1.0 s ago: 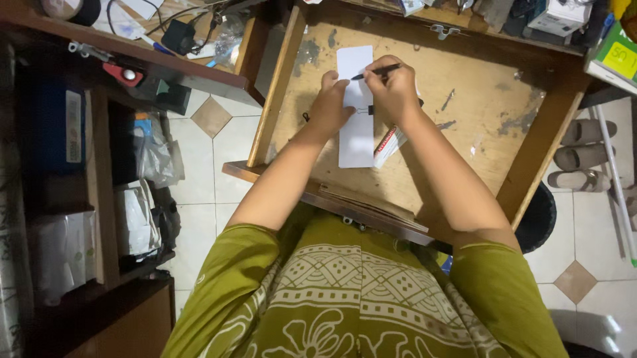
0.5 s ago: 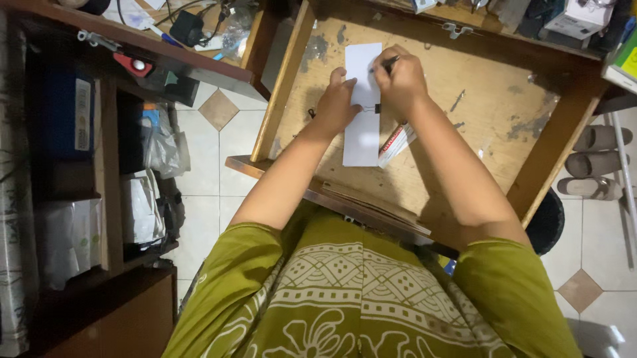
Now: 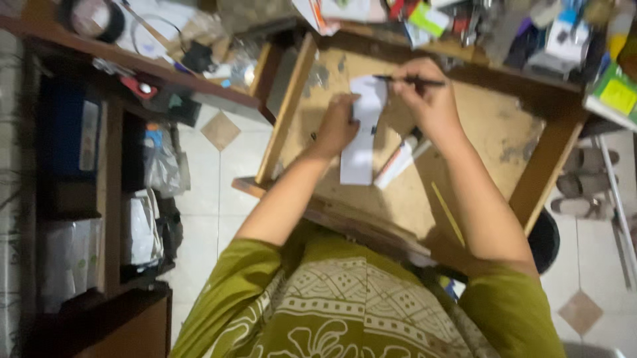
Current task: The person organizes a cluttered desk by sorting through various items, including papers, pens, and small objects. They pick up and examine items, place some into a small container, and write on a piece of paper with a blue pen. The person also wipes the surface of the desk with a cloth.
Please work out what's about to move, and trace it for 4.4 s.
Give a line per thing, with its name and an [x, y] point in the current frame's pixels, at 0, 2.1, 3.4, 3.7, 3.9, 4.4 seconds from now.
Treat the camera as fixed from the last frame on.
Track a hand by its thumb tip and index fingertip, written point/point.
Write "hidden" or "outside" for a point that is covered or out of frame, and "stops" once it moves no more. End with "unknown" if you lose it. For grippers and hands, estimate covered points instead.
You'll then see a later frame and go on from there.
white marker with red label and black cap: [398, 158] [398, 158] outside outside outside hidden
left hand: [356, 121]/[359, 95] [416, 69]/[421, 56] outside outside outside outside
right hand: [397, 85]/[401, 77] [444, 79]/[437, 72] outside outside outside outside

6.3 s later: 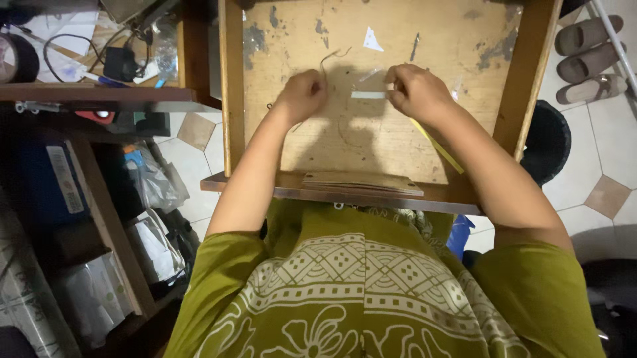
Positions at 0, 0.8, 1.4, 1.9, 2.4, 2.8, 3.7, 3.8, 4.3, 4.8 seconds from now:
thin dark wire: [322, 78] [373, 88] hidden hidden hidden hidden hidden hidden hidden hidden
small narrow white strip: [370, 95] [398, 149] stops
large wooden drawer: [373, 99] [373, 99] [373, 99] [373, 99] [368, 125] [386, 128] [399, 141] [398, 144] [404, 151] [389, 146]
left hand: [327, 93]/[322, 94] [362, 102]/[360, 106] outside [319, 90]/[316, 75] [341, 105]/[338, 86] [392, 152]/[404, 134] [408, 219]/[420, 212] [405, 224]/[418, 217] [406, 233]/[418, 226] [399, 220]/[407, 212]
right hand: [390, 94]/[389, 84] [392, 56]/[381, 59] unknown

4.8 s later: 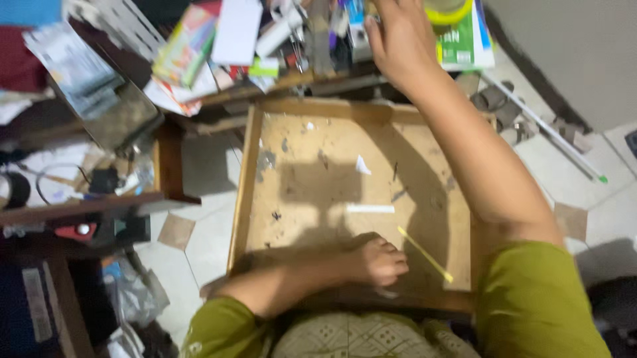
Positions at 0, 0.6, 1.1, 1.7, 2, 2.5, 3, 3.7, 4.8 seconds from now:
large wooden drawer: [358, 204] [344, 155] [344, 155] [344, 155] [346, 149] [353, 166] [351, 155] [351, 154] [360, 152]
white-grey cloth: hidden outside outside [331, 111] [297, 110] [300, 112] [276, 115] [283, 172] [278, 170]
left hand: [391, 277]/[397, 266] [369, 136]/[371, 124] [350, 88]/[338, 52] [282, 131]/[285, 126] [260, 131]/[251, 126] [261, 133]/[253, 125] [260, 130]/[250, 119] [264, 139]/[250, 114] [257, 126]/[258, 132]
right hand: [372, 25]/[376, 4] outside outside [338, 112]/[340, 94] [292, 137]/[291, 119] [294, 132]/[293, 124] [282, 126]/[278, 119] [324, 110]/[327, 108] [281, 152]/[277, 141]

